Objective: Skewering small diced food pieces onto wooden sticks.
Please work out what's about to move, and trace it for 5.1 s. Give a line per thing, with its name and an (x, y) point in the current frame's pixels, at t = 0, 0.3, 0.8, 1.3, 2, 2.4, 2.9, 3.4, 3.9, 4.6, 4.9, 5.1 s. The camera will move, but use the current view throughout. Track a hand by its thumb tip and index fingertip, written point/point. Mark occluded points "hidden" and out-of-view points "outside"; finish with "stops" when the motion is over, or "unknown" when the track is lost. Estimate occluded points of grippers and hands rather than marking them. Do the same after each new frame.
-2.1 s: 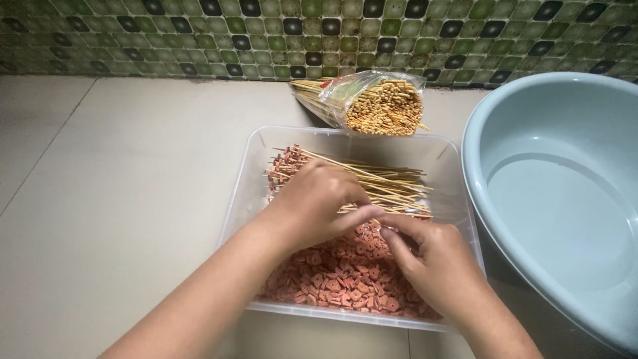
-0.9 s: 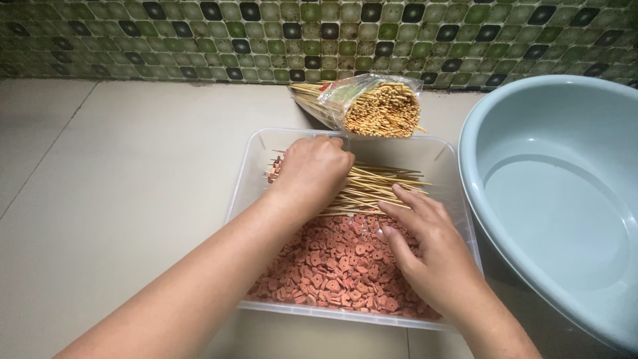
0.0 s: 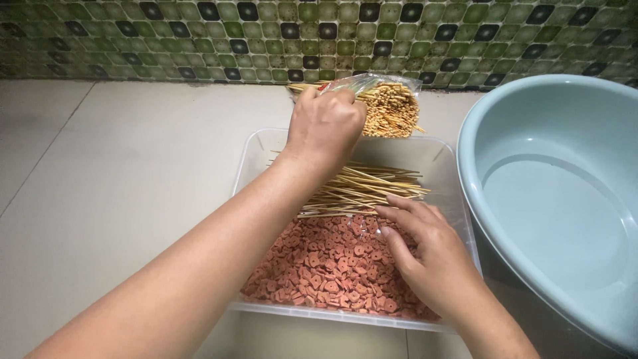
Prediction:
wooden skewer: hidden hidden hidden (374, 176) (362, 187) stops
left hand: (342, 122)/(348, 127) (348, 108)/(353, 113) (473, 179)/(482, 184) (340, 118)/(348, 125) (357, 306)/(351, 268) (335, 294)/(339, 277) (331, 291)/(334, 284) (336, 284)/(342, 301) (343, 285)/(357, 293) (348, 296)/(352, 299) (346, 299)/(353, 298) (345, 288)/(353, 297)
right hand: (385, 231)/(375, 210) (385, 232)/(375, 213) (388, 234)/(384, 225) (388, 227)/(373, 206) (393, 222)/(381, 210) stops

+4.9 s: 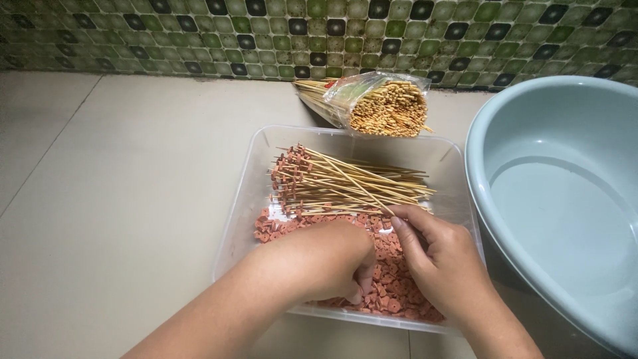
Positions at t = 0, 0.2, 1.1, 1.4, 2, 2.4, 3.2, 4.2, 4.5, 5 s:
wooden skewer: (369, 191) (368, 192) (368, 189) (367, 194) (359, 199) (359, 199) (360, 198) (361, 209) hidden hidden
left hand: (350, 300)/(357, 299) (350, 289)/(357, 298) (366, 241)/(373, 239) (344, 178)/(349, 177) (322, 167)/(322, 157) (325, 171)/(329, 157) (333, 176)/(335, 168) (344, 206)/(356, 206) (319, 173)/(316, 171) (345, 169)/(335, 158)
right hand: (396, 226)/(388, 215) (397, 226)/(387, 215) (397, 226)/(384, 214) (403, 237)/(376, 200) (397, 240)/(371, 207) (399, 241)/(372, 208) (403, 242)/(374, 209) (394, 235)/(377, 215) (398, 225)/(392, 197) (396, 228)/(387, 203)

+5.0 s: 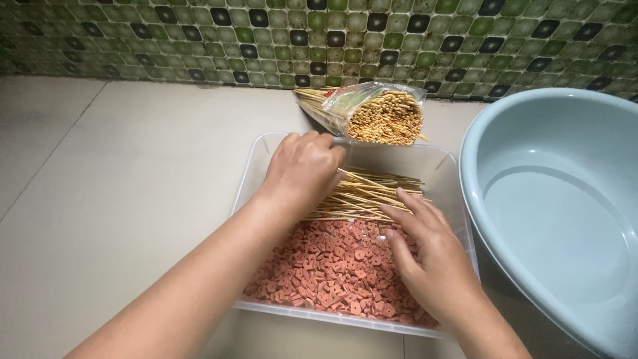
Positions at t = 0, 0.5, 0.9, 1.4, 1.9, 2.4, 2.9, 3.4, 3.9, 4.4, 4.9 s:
wooden skewer: hidden hidden hidden hidden hidden hidden (388, 161) (401, 209) (400, 212) (404, 219) (403, 218)
left hand: (342, 175)/(332, 164) (352, 136)/(349, 130) (342, 126)/(345, 134) (341, 116)/(353, 116) (350, 118)/(355, 110) (362, 97)/(360, 103) (438, 211)/(446, 201) (434, 332)/(427, 323) (432, 321)/(423, 320) (380, 313)/(381, 299) (387, 307)/(392, 296)
right hand: (391, 233)/(382, 208) (391, 232)/(380, 208) (391, 234)/(381, 210) (391, 234)/(380, 212) (390, 236)/(379, 217) (389, 236)/(379, 219) (429, 208)/(409, 215) (402, 224)/(380, 209) stops

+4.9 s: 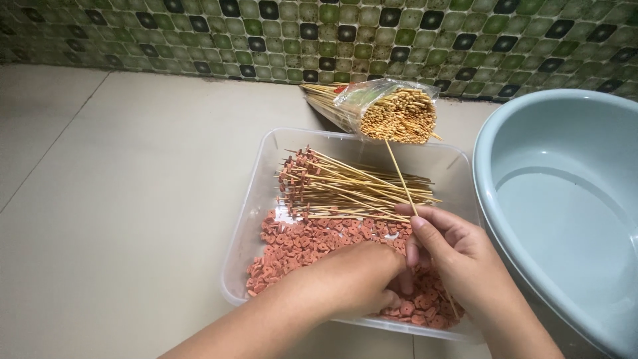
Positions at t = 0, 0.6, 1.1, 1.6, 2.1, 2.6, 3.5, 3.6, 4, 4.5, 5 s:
wooden skewer: (417, 217) (416, 217) (372, 208) (368, 210) (370, 211) (369, 212) hidden hidden hidden hidden hidden
left hand: (400, 307)/(404, 296) (386, 252)/(386, 243) (339, 181)/(339, 174) (334, 181)/(334, 172) (341, 185)/(345, 178) (354, 187)/(347, 174) (335, 162)/(341, 165) (341, 167)/(341, 168) (380, 153)/(368, 142) (363, 125)/(367, 133) (365, 120)/(369, 112)
right hand: (416, 221)/(393, 210) (413, 221)/(394, 206) (396, 240)/(373, 208) (397, 245)/(372, 213) (397, 243)/(373, 213) (399, 245)/(375, 217) (397, 232)/(395, 200) (398, 233)/(394, 200) (396, 234)/(392, 205) (398, 233)/(391, 208) (398, 235)/(391, 210)

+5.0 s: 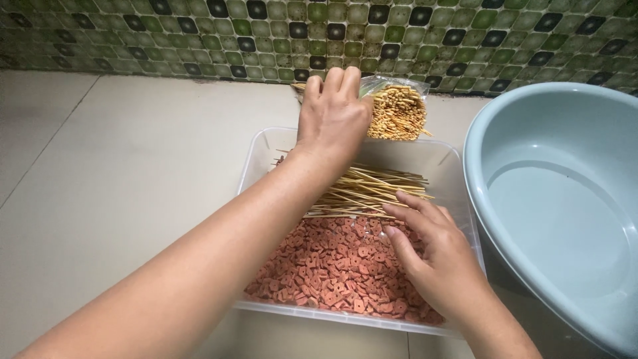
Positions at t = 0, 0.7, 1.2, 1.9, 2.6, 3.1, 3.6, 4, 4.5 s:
wooden skewer: hidden hidden hidden (413, 195) (398, 202) (399, 203) (399, 203) (385, 201) (367, 202)
left hand: (357, 117)/(361, 110) (366, 102)/(363, 98) (413, 96)/(413, 106) (458, 307)/(452, 296) (365, 302)/(372, 295) (368, 286)/(362, 287) (357, 280)/(397, 263) (374, 221)/(370, 204) (347, 177)/(342, 164)
right hand: (390, 232)/(384, 208) (392, 230)/(384, 209) (398, 228)/(385, 207) (420, 220)/(404, 192) (406, 220)/(394, 200) (407, 222)/(395, 199) (408, 220)/(394, 199) (401, 223)/(386, 205) (393, 231)/(375, 213)

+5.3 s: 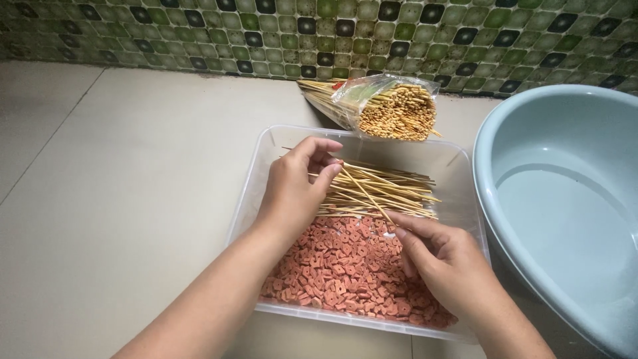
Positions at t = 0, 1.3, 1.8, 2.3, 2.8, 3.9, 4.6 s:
left hand: (339, 167)/(341, 150) (352, 213)/(357, 210) (327, 172)/(326, 172) (355, 163)/(344, 153) (349, 121)/(354, 127) (365, 110)/(364, 120) (368, 112)/(369, 117)
right hand: (399, 234)/(383, 216) (390, 241)/(381, 225) (395, 234)/(393, 202) (394, 234)/(391, 204) (394, 235)/(390, 206) (396, 235)/(390, 209) (398, 234)/(387, 214)

